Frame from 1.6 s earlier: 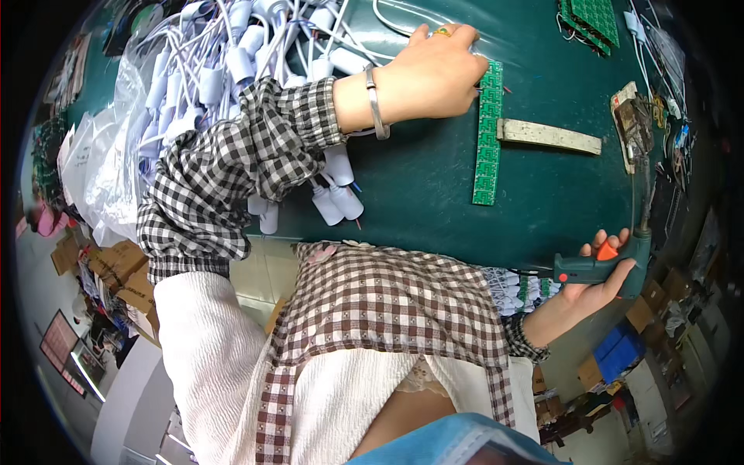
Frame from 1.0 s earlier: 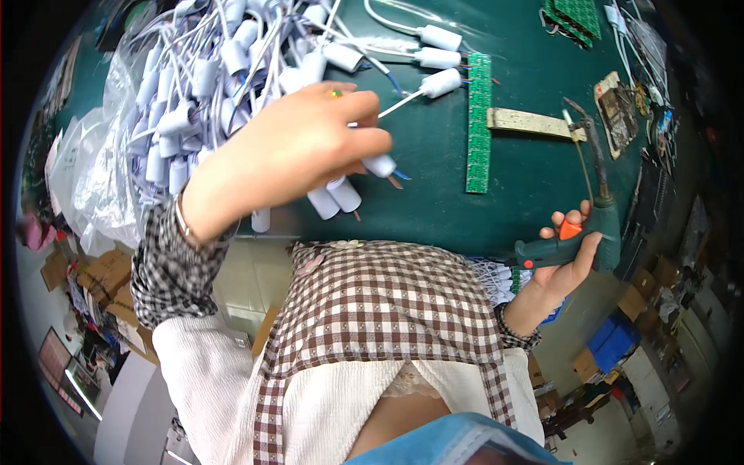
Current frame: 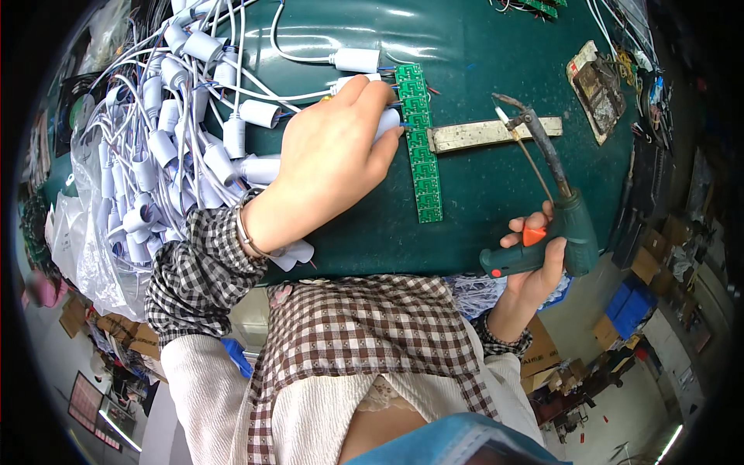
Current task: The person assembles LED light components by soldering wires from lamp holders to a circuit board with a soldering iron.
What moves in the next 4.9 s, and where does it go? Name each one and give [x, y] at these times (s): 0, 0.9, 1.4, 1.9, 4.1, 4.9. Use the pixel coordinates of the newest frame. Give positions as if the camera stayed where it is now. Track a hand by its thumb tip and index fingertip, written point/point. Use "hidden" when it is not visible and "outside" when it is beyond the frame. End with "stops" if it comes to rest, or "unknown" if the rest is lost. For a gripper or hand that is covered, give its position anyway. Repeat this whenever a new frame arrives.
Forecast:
green soldering gun: [571, 215] [561, 218] [522, 227] [495, 226] [498, 229] [511, 226]
right hand: [561, 242]/[541, 198] [549, 249]/[535, 203] [499, 252]/[496, 223] [451, 252]/[473, 227] [453, 253]/[476, 230] [465, 251]/[495, 216]

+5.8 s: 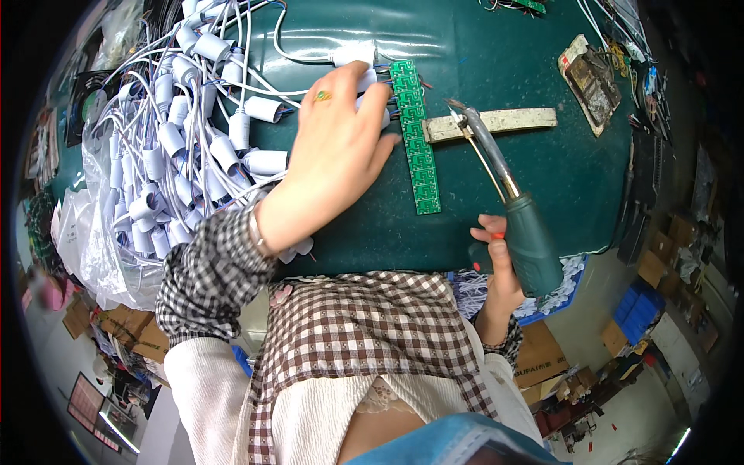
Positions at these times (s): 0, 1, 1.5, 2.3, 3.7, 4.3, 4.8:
green soldering gun: [524, 215] [554, 221] [553, 226] [546, 227] [506, 230] [489, 220] [483, 218]
white lamp holder with cable: [382, 117] [391, 86] stops
white lamp holder with cable: [302, 245] [302, 245] [343, 190] [388, 131] hidden hidden hidden
left hand: [386, 127]/[380, 101] [289, 165]/[318, 137] [342, 194]/[353, 161] [391, 133]/[383, 123] [396, 128]/[387, 125] [397, 128]/[389, 123] [394, 132]/[385, 130]
right hand: [483, 241]/[502, 209] [523, 234]/[525, 217] [521, 248]/[523, 224] [517, 252]/[528, 214] [460, 255]/[486, 223] [445, 250]/[466, 228] [442, 247]/[466, 224]

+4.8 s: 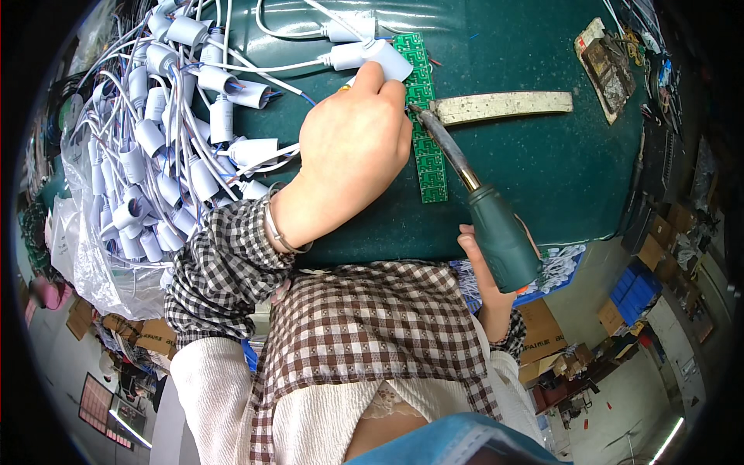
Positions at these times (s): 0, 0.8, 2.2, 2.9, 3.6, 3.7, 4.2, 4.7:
green soldering gun: [489, 207] [504, 212] [489, 209] [505, 214] [513, 213] [514, 213] [520, 212] [534, 212]
white lamp holder with cable: hidden hidden hidden hidden hidden hidden [348, 80] [385, 105]
left hand: [393, 115]/[383, 114] [393, 113]/[383, 114] [395, 115]/[385, 113] [399, 111]/[388, 104] [398, 110]/[386, 103] [397, 109]/[385, 103] [395, 123]/[394, 97] [327, 78]/[362, 56]
right hand: [446, 237]/[471, 213] [456, 238]/[485, 210] [444, 242]/[470, 215] [458, 240]/[486, 209] [465, 240]/[495, 204] [465, 239]/[497, 203] [469, 236]/[503, 202] [497, 233]/[513, 203]

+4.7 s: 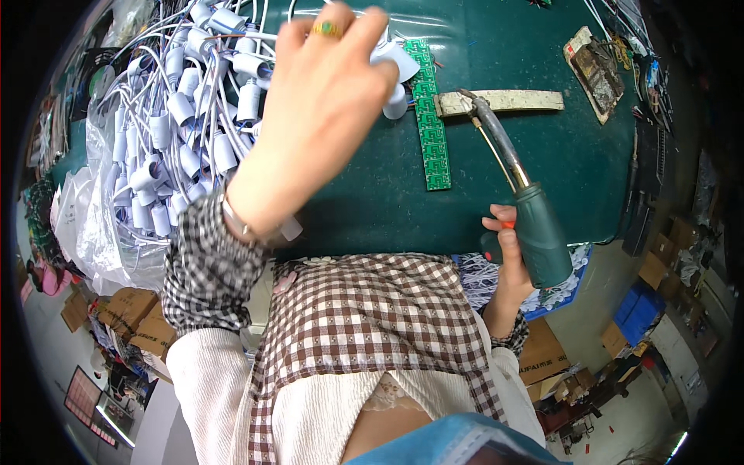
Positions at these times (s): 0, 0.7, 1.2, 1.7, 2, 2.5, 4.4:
green soldering gun: [534, 206] [543, 215] [554, 229] [543, 220] [532, 224] [524, 225] [503, 220]
white lamp holder with cable: [394, 100] [385, 80] stops
white lamp holder with cable: hidden [292, 176] [391, 122] hidden hidden hidden hidden
left hand: [345, 74]/[376, 56] [289, 188]/[301, 164] [402, 131]/[399, 107] [402, 124]/[402, 110] [401, 128]/[397, 116] [401, 128]/[395, 126] [405, 125]/[400, 120]
right hand: [498, 227]/[513, 199] [508, 239]/[518, 208] [522, 248]/[530, 219] [514, 242]/[518, 213] [501, 247]/[507, 217] [493, 248]/[499, 219] [471, 243]/[483, 216]

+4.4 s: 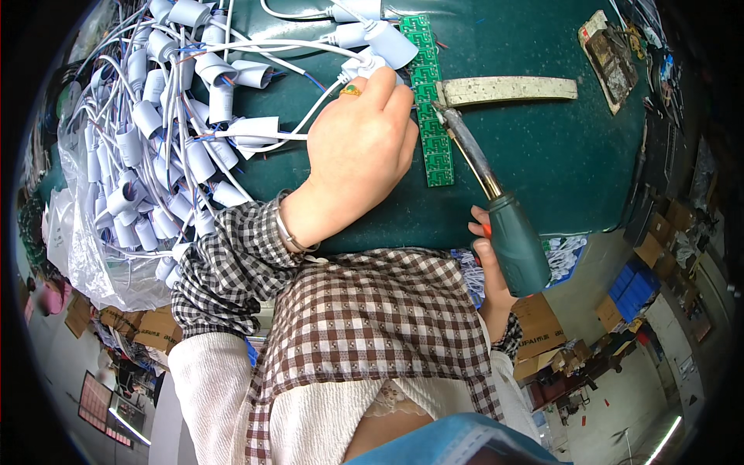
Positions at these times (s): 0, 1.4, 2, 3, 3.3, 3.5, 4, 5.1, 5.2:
green soldering gun: [507, 215] [506, 213] [501, 210] [511, 214] [512, 214] [515, 215] [529, 210] [553, 225] [553, 226]
white lamp holder with cable: hidden hidden hidden hidden hidden hidden [401, 113] [380, 106] [380, 106]
left hand: [403, 114]/[397, 110] [403, 115]/[398, 103] [405, 116]/[396, 110] [404, 116]/[395, 113] [406, 112]/[398, 105] [403, 111]/[396, 104] [380, 126]/[386, 104] [391, 174]/[398, 142] [393, 168]/[396, 136]
right hand: [473, 238]/[485, 209] [461, 238]/[482, 216] [457, 239]/[481, 214] [463, 238]/[493, 206] [463, 238]/[494, 206] [466, 238]/[498, 204] [480, 233]/[512, 204] [522, 242]/[533, 214] [522, 243]/[534, 215]

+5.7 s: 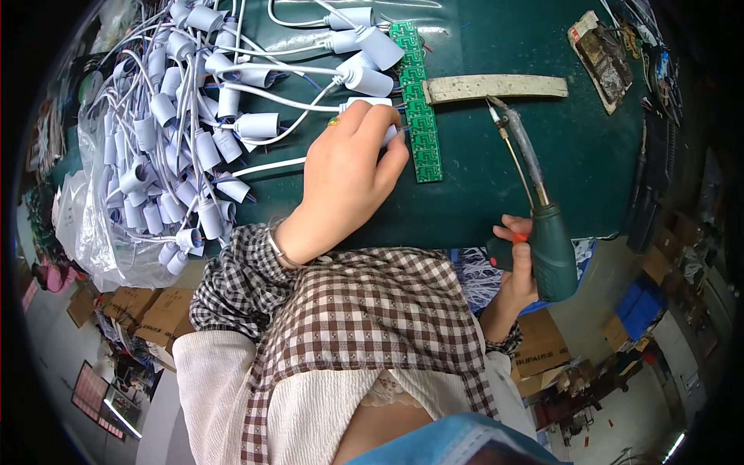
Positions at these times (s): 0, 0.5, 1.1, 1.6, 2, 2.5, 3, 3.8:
green soldering gun: [549, 223] [537, 228] [512, 235] [497, 232] [491, 227] [498, 234] [493, 231] [503, 235]
right hand: [516, 241]/[530, 208] [505, 250]/[513, 215] [467, 258]/[489, 229] [448, 257]/[471, 234] [446, 255]/[470, 230] [458, 253]/[476, 229] [448, 256]/[466, 236] [453, 256]/[478, 227]

